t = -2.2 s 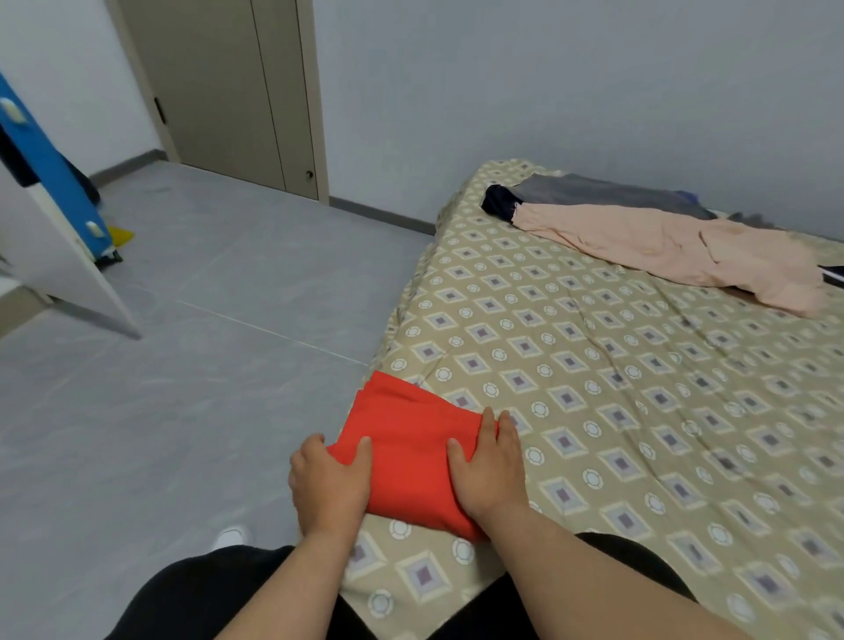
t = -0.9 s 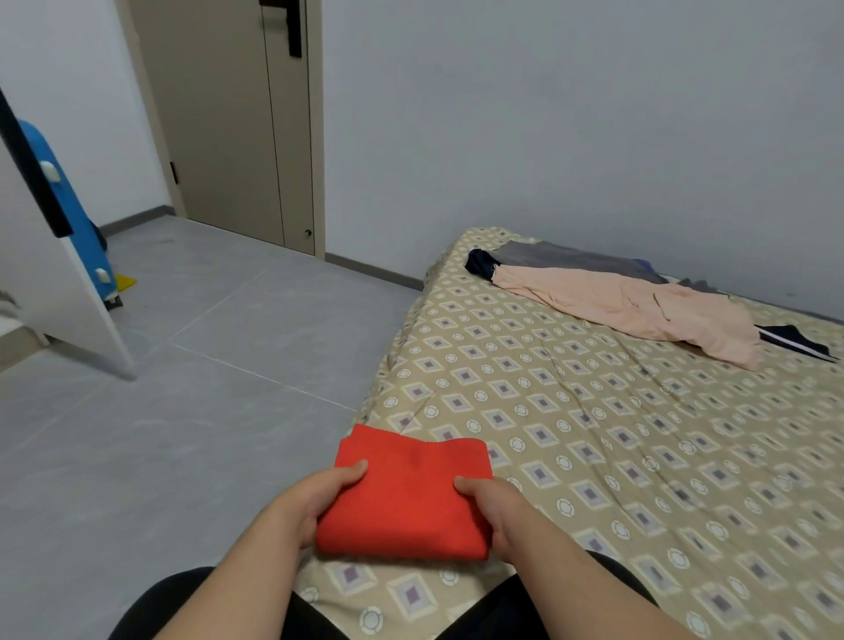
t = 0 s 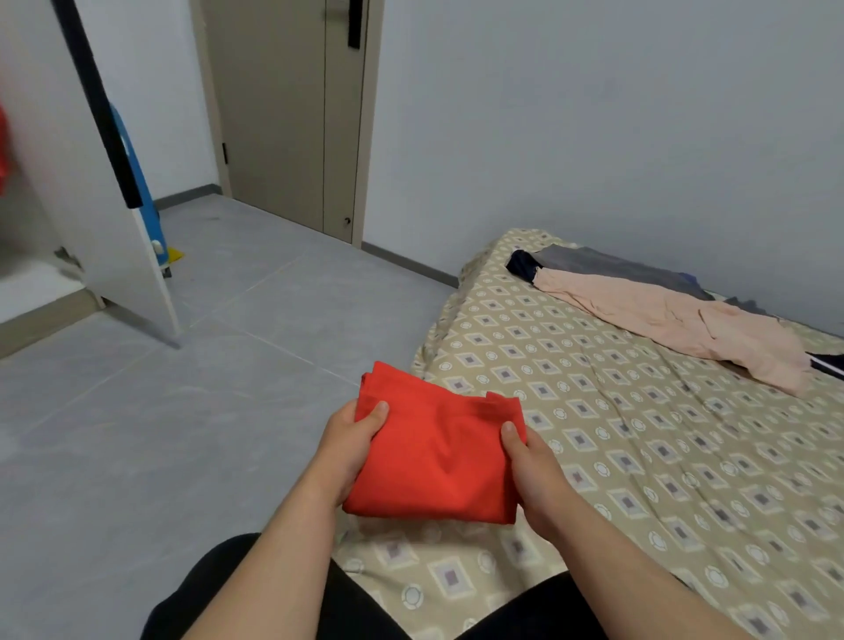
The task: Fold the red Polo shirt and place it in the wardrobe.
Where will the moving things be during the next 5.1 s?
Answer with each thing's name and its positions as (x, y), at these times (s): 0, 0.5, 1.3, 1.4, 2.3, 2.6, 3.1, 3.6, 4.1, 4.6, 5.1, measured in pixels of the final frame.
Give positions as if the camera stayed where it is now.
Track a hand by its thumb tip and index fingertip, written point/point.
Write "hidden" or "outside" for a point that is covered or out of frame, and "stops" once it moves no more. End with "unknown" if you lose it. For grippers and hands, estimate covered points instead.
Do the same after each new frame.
folded red polo shirt: (437, 450) (381, 405) (151, 170) (84, 100) outside outside outside hidden outside outside outside
left hand: (386, 403)/(392, 402) (337, 366)/(343, 369) (78, 155)/(75, 166) outside outside outside unknown
right hand: (506, 422)/(490, 420) (426, 383)/(419, 382) (205, 149)/(207, 136) (148, 78)/(151, 71) outside outside outside outside outside outside outside

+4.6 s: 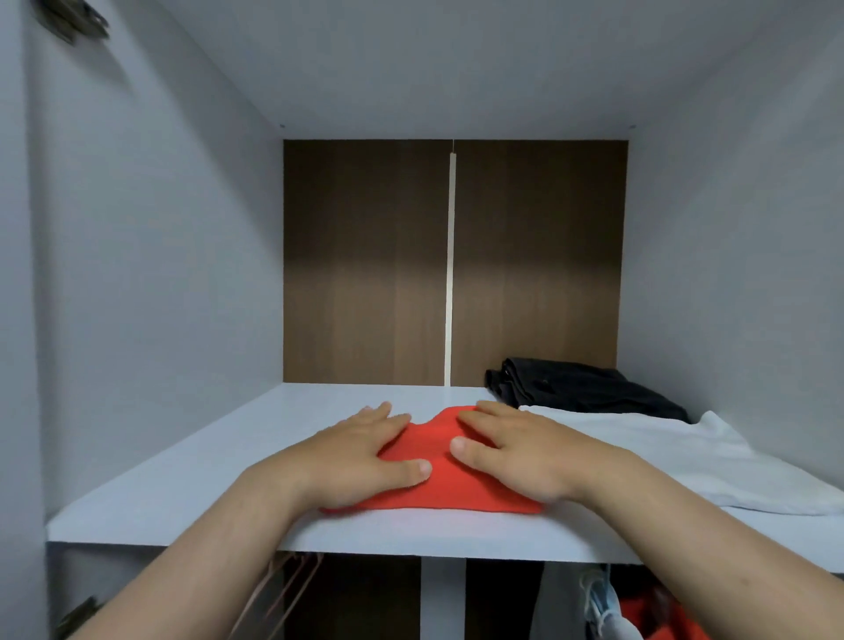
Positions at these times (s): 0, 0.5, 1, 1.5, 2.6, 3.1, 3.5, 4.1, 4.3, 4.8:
folded red polo shirt: (433, 462) (438, 461) (440, 437) (443, 407) (449, 389) stops
left hand: (429, 466)/(410, 413) (418, 472)/(385, 445) (418, 452)/(390, 440) (434, 421)/(402, 405) (428, 395)/(412, 381) (432, 388)/(415, 379) (436, 385)/(421, 370) (494, 413)/(477, 414) (545, 479)/(526, 442) outside
right hand: (449, 441)/(458, 418) (463, 453)/(480, 444) (469, 457)/(480, 416) (468, 420)/(482, 396) (476, 383)/(484, 381) (471, 393)/(480, 375) (498, 378)/(496, 365) (575, 428)/(562, 391) (634, 491)/(622, 434) unknown

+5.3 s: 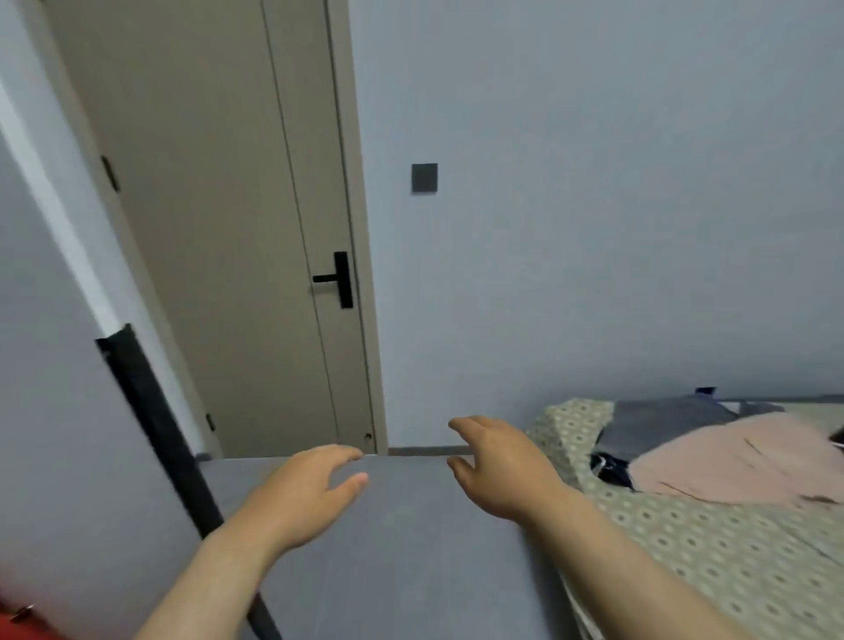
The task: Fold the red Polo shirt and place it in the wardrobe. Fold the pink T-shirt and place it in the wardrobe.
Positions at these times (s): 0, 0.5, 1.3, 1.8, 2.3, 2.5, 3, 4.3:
pink T-shirt with cartoon print: (745, 462) (745, 462) (745, 462) (741, 459) (747, 433) (771, 428) outside outside
left hand: (365, 470)/(363, 445) (654, 449)/(644, 435) (616, 416)/(618, 423) (622, 451)/(615, 451) (695, 438)/(708, 440) (741, 412)/(757, 417) outside outside
right hand: (450, 452)/(451, 423) (764, 476)/(756, 454) (661, 451)/(661, 464) (651, 485)/(644, 485) (714, 423)/(708, 433) (777, 401)/(766, 390) outside outside

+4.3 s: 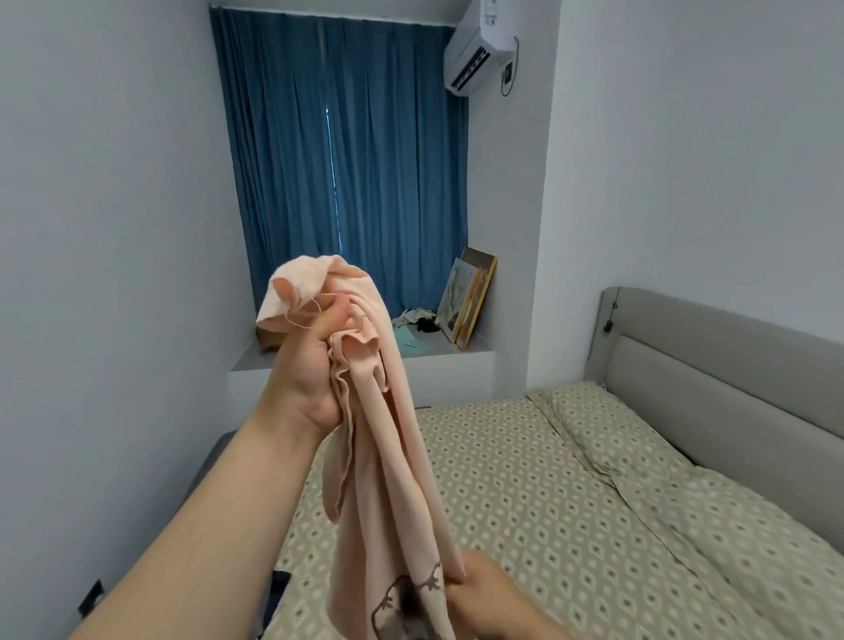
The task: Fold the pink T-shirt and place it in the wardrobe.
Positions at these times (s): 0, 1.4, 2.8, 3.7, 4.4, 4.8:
pink T-shirt with cartoon print: (389, 482) (405, 495) (445, 479) (484, 492) (475, 549) (555, 609)
left hand: (349, 296)/(362, 315) (361, 378)/(394, 383) (428, 386)/(454, 366) (393, 454)/(398, 460) (324, 376)/(322, 408) (426, 427)/(349, 485)
right hand: (418, 584)/(406, 582) (446, 517)/(442, 522) (481, 434)/(461, 410) (547, 294)/(528, 295) (612, 369)/(630, 400) (833, 405)/outside

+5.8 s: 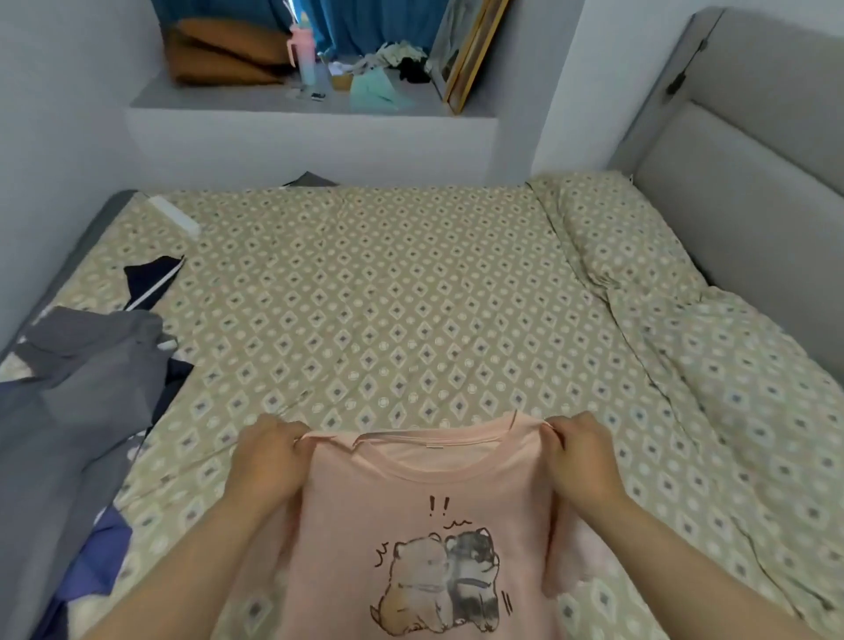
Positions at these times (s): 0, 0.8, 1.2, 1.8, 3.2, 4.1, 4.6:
pink T-shirt with cartoon print: (429, 561) (411, 497) (418, 485) (472, 494) (480, 496) (427, 508) (403, 509)
left hand: (304, 433)/(306, 456) (337, 414)/(332, 414) (486, 429)/(485, 407) (509, 418)/(504, 420) (524, 409)/(523, 407) (484, 477)/(482, 459) (286, 522)/(275, 532)
right hand: (545, 431)/(542, 451) (471, 401)/(470, 388) (531, 479)/(548, 494) (578, 430)/(579, 434) (579, 438)/(579, 442) (579, 502)/(589, 491) (326, 456)/(315, 450)

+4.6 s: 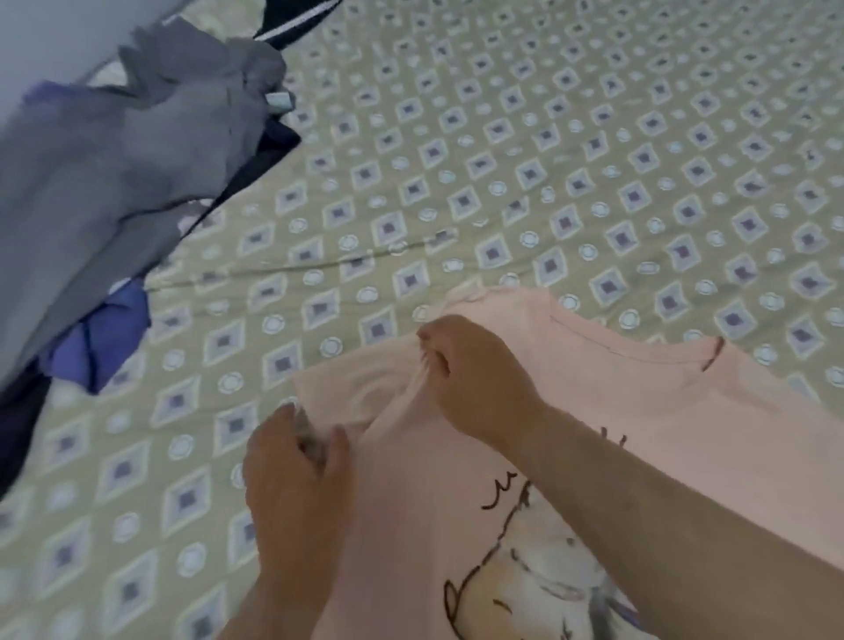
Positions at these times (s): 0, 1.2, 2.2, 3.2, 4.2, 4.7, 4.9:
pink T-shirt with cartoon print: (554, 521) (448, 453) (394, 453) (508, 508) (496, 497) (472, 462) (505, 490)
left hand: (335, 427)/(316, 429) (284, 385)/(267, 394) (250, 398)/(244, 406) (382, 514)/(387, 477) (302, 456)/(301, 446) (361, 458)/(351, 399) (370, 472)/(349, 411)
right hand: (439, 347)/(423, 329) (401, 271)/(422, 288) (311, 286)/(307, 294) (436, 385)/(447, 396) (410, 271)/(415, 266) (376, 318)/(381, 285) (397, 365)/(409, 315)

